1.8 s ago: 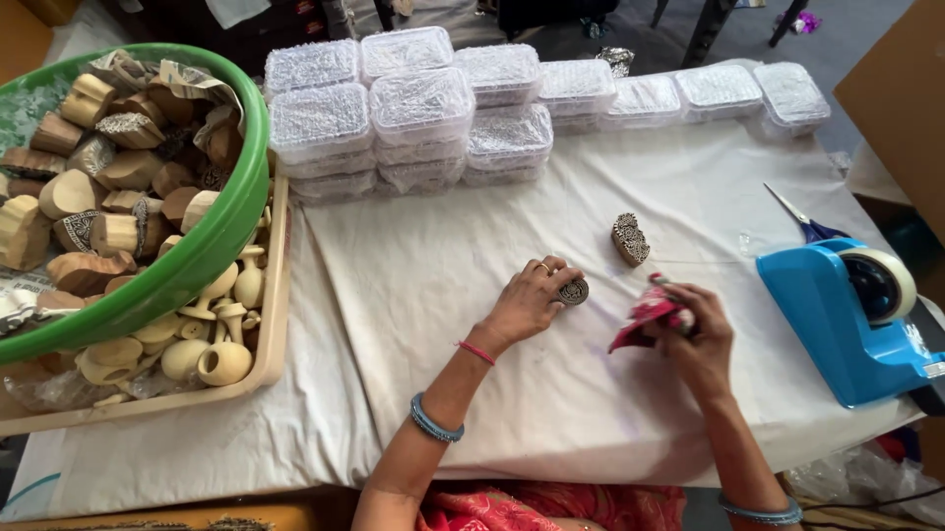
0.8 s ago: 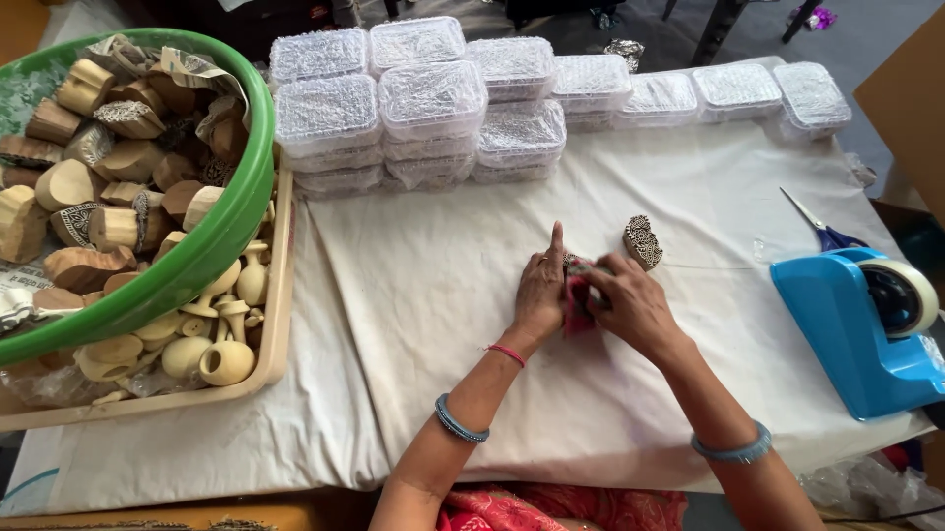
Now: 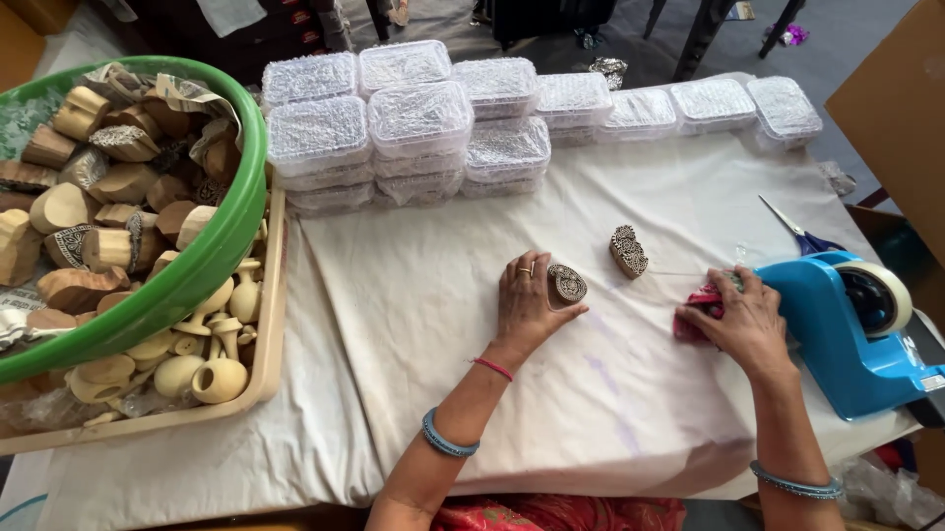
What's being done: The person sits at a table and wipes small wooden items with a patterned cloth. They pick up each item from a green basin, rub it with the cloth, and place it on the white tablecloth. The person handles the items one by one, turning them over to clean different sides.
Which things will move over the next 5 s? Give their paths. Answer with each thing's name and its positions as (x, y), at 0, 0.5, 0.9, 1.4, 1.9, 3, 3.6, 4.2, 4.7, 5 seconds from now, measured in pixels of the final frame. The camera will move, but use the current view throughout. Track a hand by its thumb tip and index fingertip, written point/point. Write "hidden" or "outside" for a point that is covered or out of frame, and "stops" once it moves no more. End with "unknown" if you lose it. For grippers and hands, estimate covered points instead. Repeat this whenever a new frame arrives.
red patterned cloth: (700, 311) (633, 300) (588, 313) (569, 294) (569, 286) (663, 305) (586, 319) (587, 324) (613, 297) (603, 309)
left hand: (585, 307)/(547, 250) (579, 310)/(555, 247) (570, 306)/(545, 237) (561, 303)/(547, 239) (564, 297)/(550, 237) (553, 277)/(540, 241) (576, 309)/(541, 234) (569, 304)/(549, 235) (585, 314)/(568, 241) (589, 305)/(563, 258)
right hand: (677, 318)/(713, 268) (631, 313)/(621, 256) (584, 330)/(570, 303) (574, 302)/(559, 288) (571, 295)/(560, 276) (656, 294)/(652, 272) (583, 326)/(571, 305) (590, 332)/(574, 312) (603, 277)/(596, 258) (586, 301)/(588, 275)

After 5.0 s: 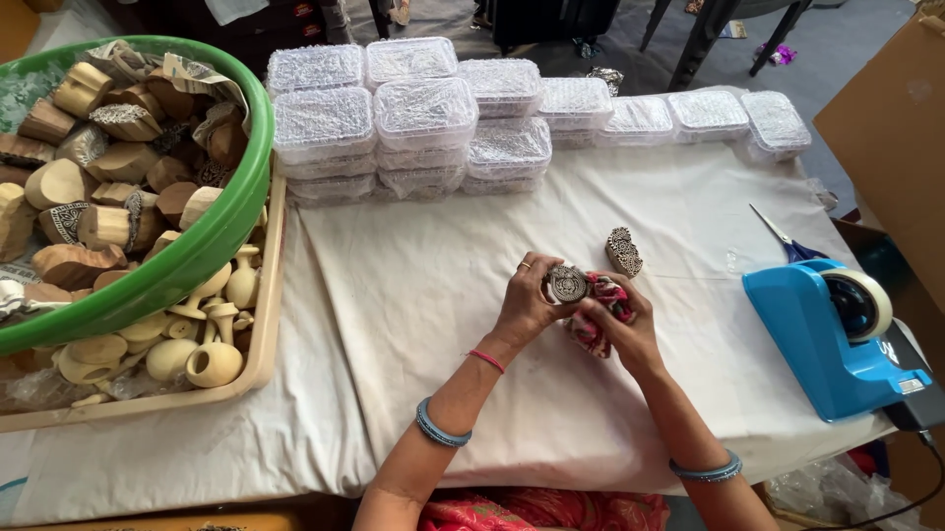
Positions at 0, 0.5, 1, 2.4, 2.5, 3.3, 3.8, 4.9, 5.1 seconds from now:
red patterned cloth: (602, 311) (610, 305) (587, 311) (615, 291) (622, 297) (619, 304) (713, 304) (803, 327) (803, 327)
paisley carved wooden stamp: (565, 285) (579, 287) (558, 273) (552, 276) (558, 273) (536, 265) (552, 273) (619, 247) (626, 251)
scalloped oblong wooden stamp: (623, 252) (623, 252) (623, 252) (623, 252) (623, 252) (623, 252) (623, 252) (670, 238) (663, 242)
left hand: (588, 307)/(565, 259) (583, 301)/(578, 272) (563, 285)/(551, 265) (536, 258)/(564, 263) (563, 275)/(567, 266) (550, 266)/(531, 262) (553, 273)/(550, 263) (636, 259)/(608, 251) (646, 266)/(609, 256)
right hand: (586, 302)/(589, 277) (604, 287)/(607, 269) (583, 321)/(578, 298) (601, 303)/(599, 278) (613, 288)/(623, 266) (607, 299)/(615, 279) (696, 285)/(715, 271) (654, 250)/(672, 222) (649, 248)/(664, 229)

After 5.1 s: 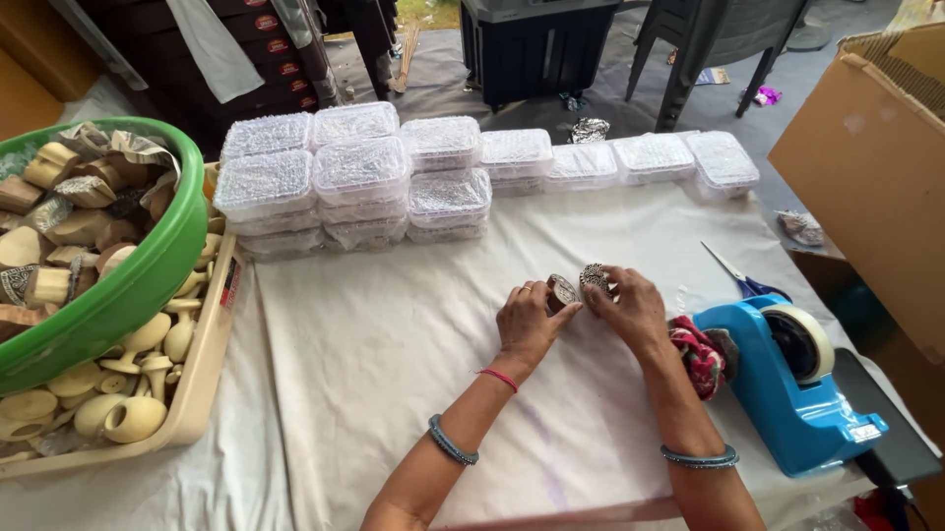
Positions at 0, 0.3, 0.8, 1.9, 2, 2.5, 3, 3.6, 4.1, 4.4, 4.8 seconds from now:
red patterned cloth: (700, 355) (700, 355) (639, 347) (558, 289) (534, 285) (532, 287) (607, 271) (604, 307) (587, 288) (588, 285) (609, 298)
left hand: (581, 306)/(547, 298) (574, 319)/(541, 294) (574, 314)/(546, 291) (572, 311)/(550, 287) (570, 311)/(551, 287) (562, 312)/(550, 294) (588, 324)/(563, 276) (594, 308)/(581, 236) (603, 312)/(583, 235) stops
right hand: (587, 289)/(603, 269) (634, 290)/(655, 268) (662, 349)/(664, 321) (592, 280)/(601, 254) (578, 280)/(579, 250) (570, 295)/(560, 279) (632, 262)/(630, 245) (605, 311)/(598, 296) (599, 290)/(590, 276) (599, 294)/(592, 281) (612, 301)/(612, 284)

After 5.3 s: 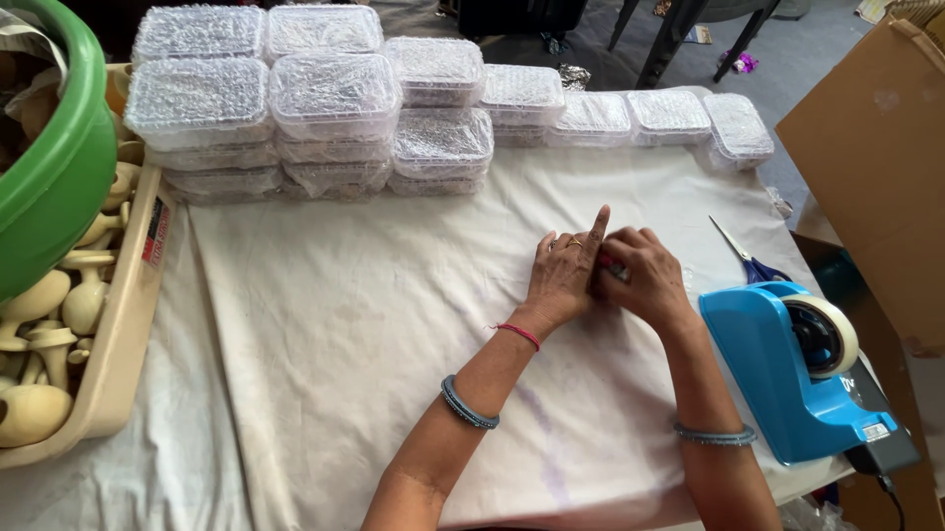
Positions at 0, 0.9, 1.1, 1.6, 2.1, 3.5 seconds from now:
red patterned cloth: (608, 270) (650, 313) (635, 300) (672, 323) (693, 341) (693, 341)
left hand: (594, 285)/(605, 207) (608, 300)/(607, 211) (608, 299)/(607, 213) (616, 308)/(615, 219) (598, 233)/(583, 190) (587, 274)/(574, 235)
right hand: (603, 268)/(600, 251) (642, 296)/(637, 288) (631, 282)/(630, 269) (646, 300)/(647, 284) (615, 286)/(634, 244) (636, 240)/(638, 250)

